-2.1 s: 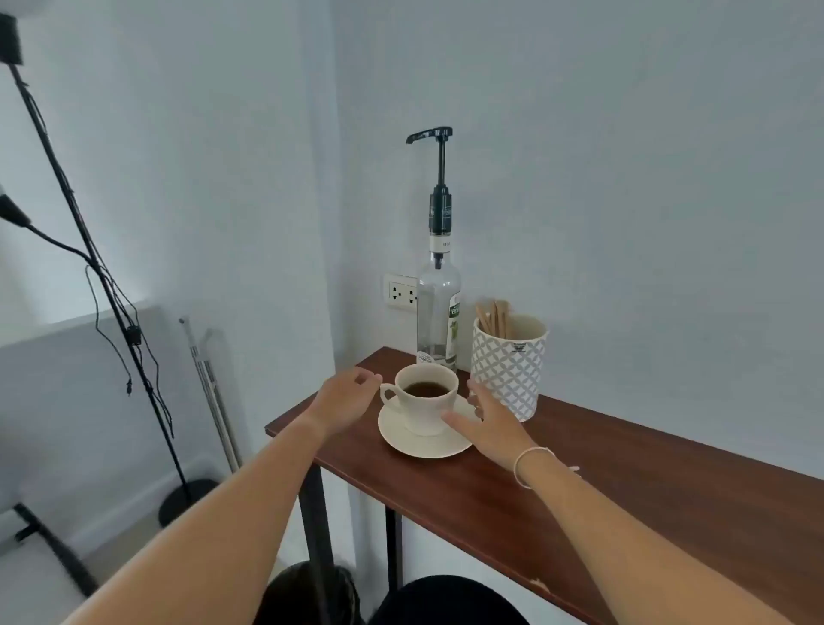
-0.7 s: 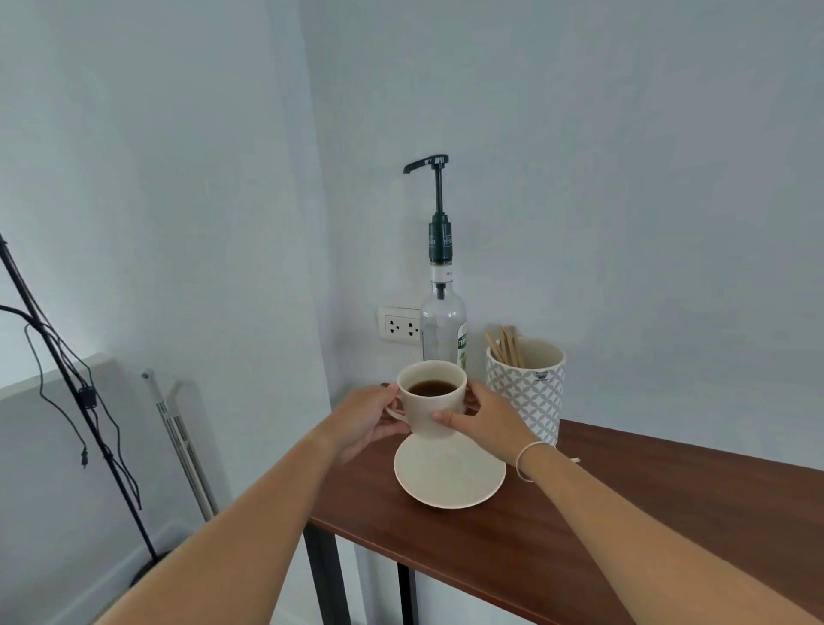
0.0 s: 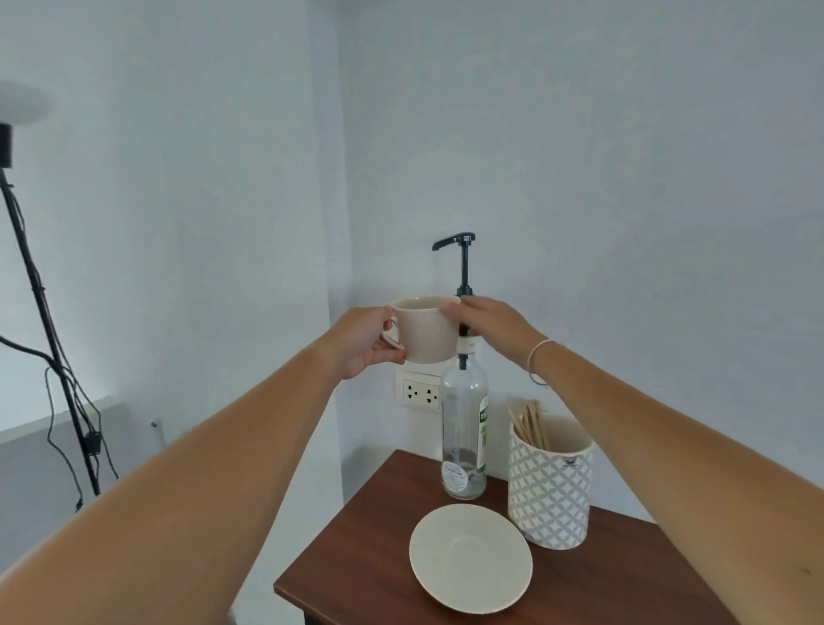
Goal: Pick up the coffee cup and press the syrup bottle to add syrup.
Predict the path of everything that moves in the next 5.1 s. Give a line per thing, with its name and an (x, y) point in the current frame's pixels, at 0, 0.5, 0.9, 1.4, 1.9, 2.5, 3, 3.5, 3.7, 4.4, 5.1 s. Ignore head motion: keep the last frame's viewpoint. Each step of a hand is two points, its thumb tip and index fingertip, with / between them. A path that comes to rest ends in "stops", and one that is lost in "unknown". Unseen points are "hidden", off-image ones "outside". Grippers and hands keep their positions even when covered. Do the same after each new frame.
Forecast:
cream coffee cup: (426, 330) (438, 303) (428, 287) (430, 285) (429, 290) (428, 294) (428, 298) (427, 301) (426, 301) (432, 291) (431, 295)
dark syrup pump head: (456, 240) (456, 240) (451, 241) (451, 244) (451, 248) (450, 253) (449, 257) (447, 261) (447, 262) (450, 249) (450, 254)
left hand: (395, 310)/(397, 324) (404, 287)/(403, 296) (396, 273)/(399, 281) (397, 270)/(399, 278) (396, 275)/(398, 283) (395, 282)/(397, 289) (395, 286)/(397, 293) (393, 290)/(394, 297) (393, 289)/(395, 297) (398, 278)/(403, 285) (398, 283)/(402, 290)
right hand: (441, 300)/(446, 317) (467, 223)/(466, 250) (457, 235)/(450, 251) (455, 237)/(458, 250) (455, 241)/(459, 255) (455, 245)/(458, 258) (455, 247)/(458, 260) (455, 250)/(462, 264) (455, 251)/(460, 264) (456, 243)/(454, 259) (456, 245)/(459, 258)

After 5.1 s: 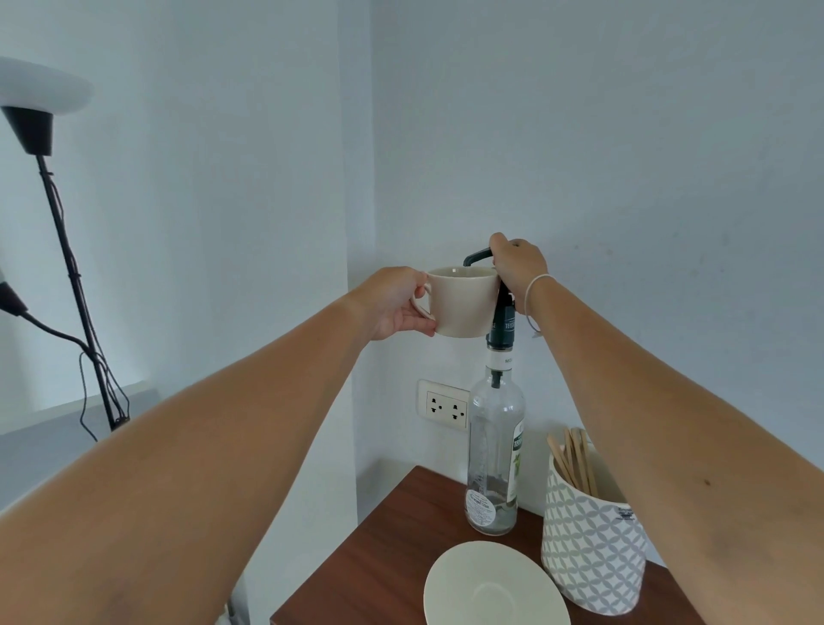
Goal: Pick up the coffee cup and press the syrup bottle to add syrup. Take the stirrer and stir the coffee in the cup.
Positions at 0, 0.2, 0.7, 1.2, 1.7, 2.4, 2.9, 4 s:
cream coffee cup: (462, 302) (462, 306) (459, 317) (461, 315) (456, 321) (476, 456) (497, 542) (497, 582)
dark syrup pump head: (487, 254) (486, 258) (484, 271) (489, 247) (497, 239) stops
left hand: (425, 285)/(428, 294) (424, 289)/(427, 298) (422, 300)/(424, 309) (424, 298)/(426, 307) (419, 302)/(418, 314) (435, 430)/(436, 451) (454, 516)/(471, 535) (454, 562)/(470, 576)
right hand: (494, 243)/(497, 259) (495, 246)/(495, 262) (495, 259)/(501, 273) (493, 230)/(487, 262) (517, 250)/(524, 284) (492, 478)/(495, 442) (514, 577)/(514, 531) (518, 619)/(522, 562)

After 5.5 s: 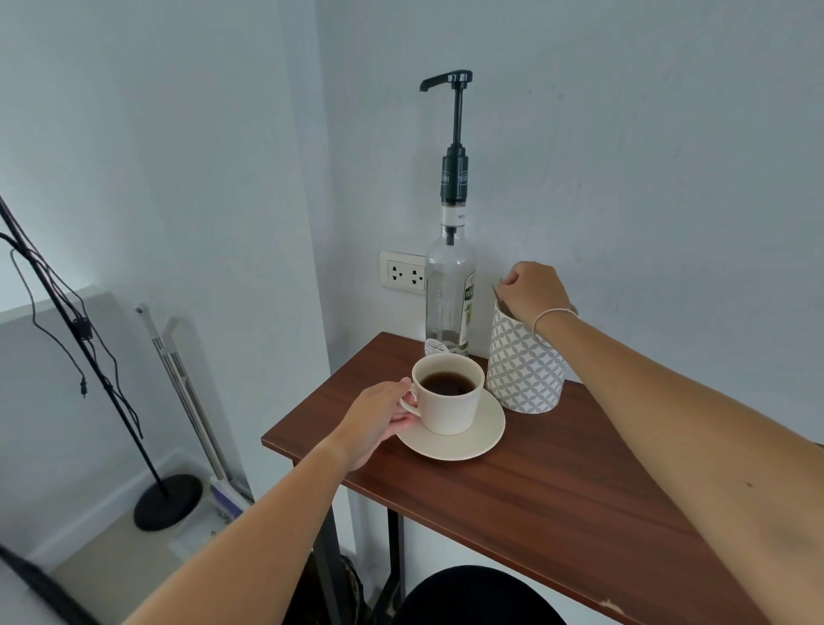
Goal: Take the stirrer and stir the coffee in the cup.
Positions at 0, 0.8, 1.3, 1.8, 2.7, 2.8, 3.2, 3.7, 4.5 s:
wooden stirrer: hidden (451, 322) (451, 347) (436, 339) (456, 340) (460, 347) (460, 348) (444, 345) (455, 348)
right hand: (503, 279)/(508, 290) (454, 253)/(455, 256) (452, 305)/(455, 302) (445, 302)/(446, 299) (455, 302)/(456, 298) (453, 307)/(457, 302) (453, 307)/(457, 301) (447, 307)/(453, 302) (453, 308)/(464, 304)

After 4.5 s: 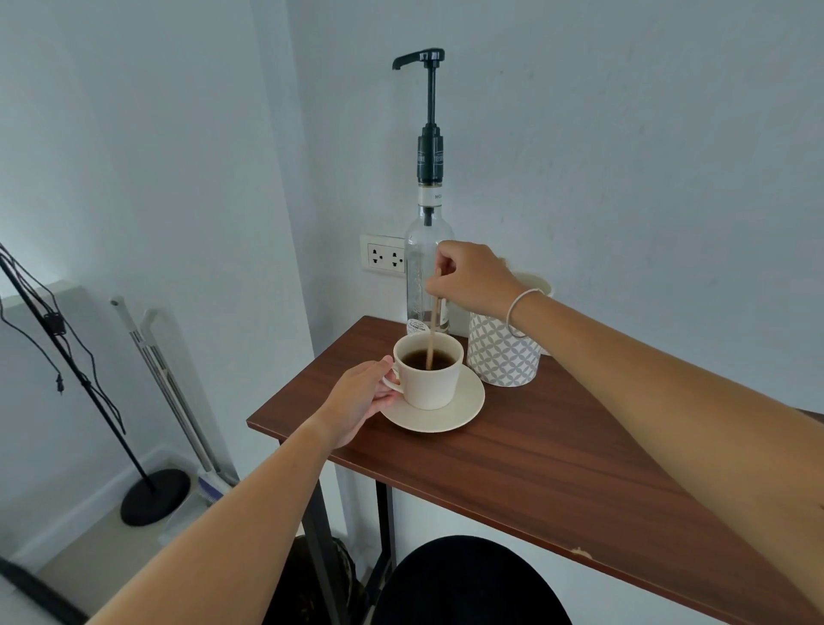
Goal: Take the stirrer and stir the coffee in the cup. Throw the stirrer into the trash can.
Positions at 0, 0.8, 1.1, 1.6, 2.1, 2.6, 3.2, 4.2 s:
wooden stirrer: (434, 323) (474, 317) (479, 318) (480, 337) (496, 352) (491, 365) (476, 366) (246, 293)
left hand: (392, 361)/(400, 379) (392, 362)/(398, 383) (392, 361)/(397, 383) (391, 362)/(394, 387) (390, 360)/(398, 381) (390, 363)/(402, 378) (385, 359)/(391, 377) (129, 318)/(138, 336)
right hand: (432, 286)/(441, 280) (494, 263)/(505, 268) (511, 266)/(517, 272) (538, 286)/(542, 296) (573, 330)/(572, 338) (555, 375)/(555, 381) (535, 381)/(529, 382) (298, 306)/(295, 310)

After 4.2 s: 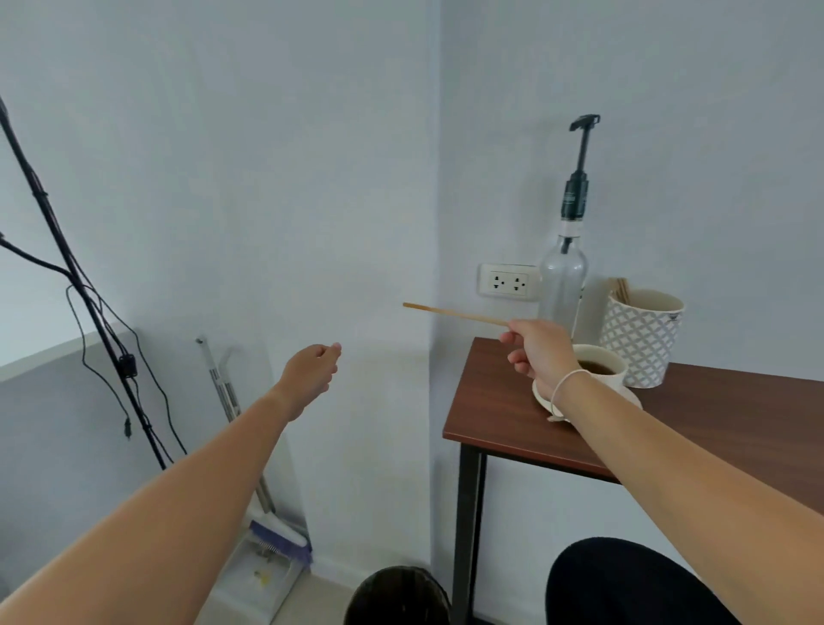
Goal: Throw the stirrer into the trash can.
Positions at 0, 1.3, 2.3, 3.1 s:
wooden stirrer: (458, 314) (378, 368) (372, 479) hidden
left hand: (336, 343)/(338, 361) (363, 318)/(378, 296) (355, 332)/(380, 317) (355, 331)/(380, 317)
right hand: (513, 323)/(510, 326) (409, 358)/(405, 360) (396, 468)/(395, 476) (391, 468)/(390, 478)

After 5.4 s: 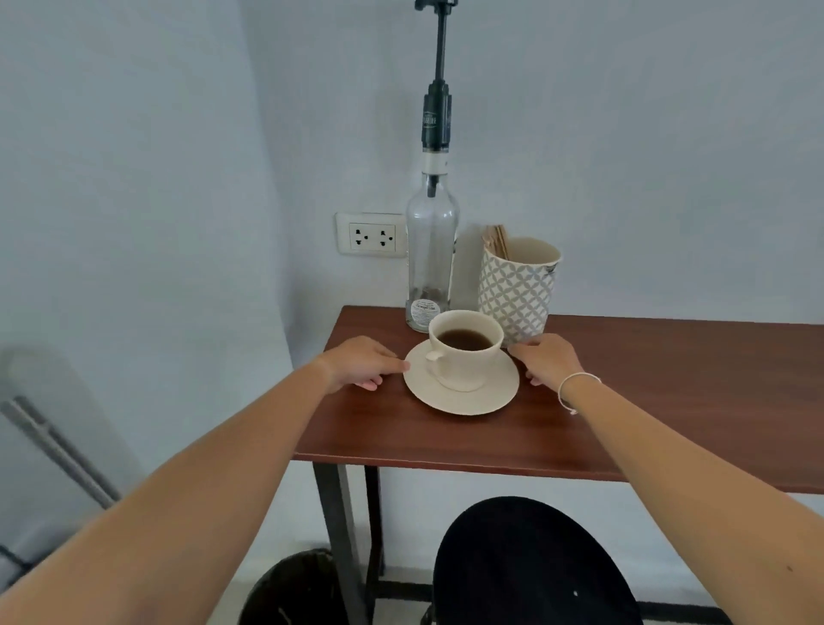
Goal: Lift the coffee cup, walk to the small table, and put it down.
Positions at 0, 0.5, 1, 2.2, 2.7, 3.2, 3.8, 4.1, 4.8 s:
cream coffee cup: (465, 348) (465, 348) (460, 347) (425, 369) (204, 495) hidden hidden hidden hidden
cream saucer: (461, 378) (465, 378) (463, 378) (429, 403) (225, 539) outside hidden hidden hidden
left hand: (410, 361)/(400, 359) (438, 392)/(418, 386) (454, 400)/(423, 385) (413, 431)/(393, 402) (159, 620)/(162, 558) unknown
right hand: (511, 345)/(516, 360) (500, 354)/(495, 359) (490, 365)/(490, 355) (459, 390)/(455, 374) (286, 494)/(294, 482) outside unknown

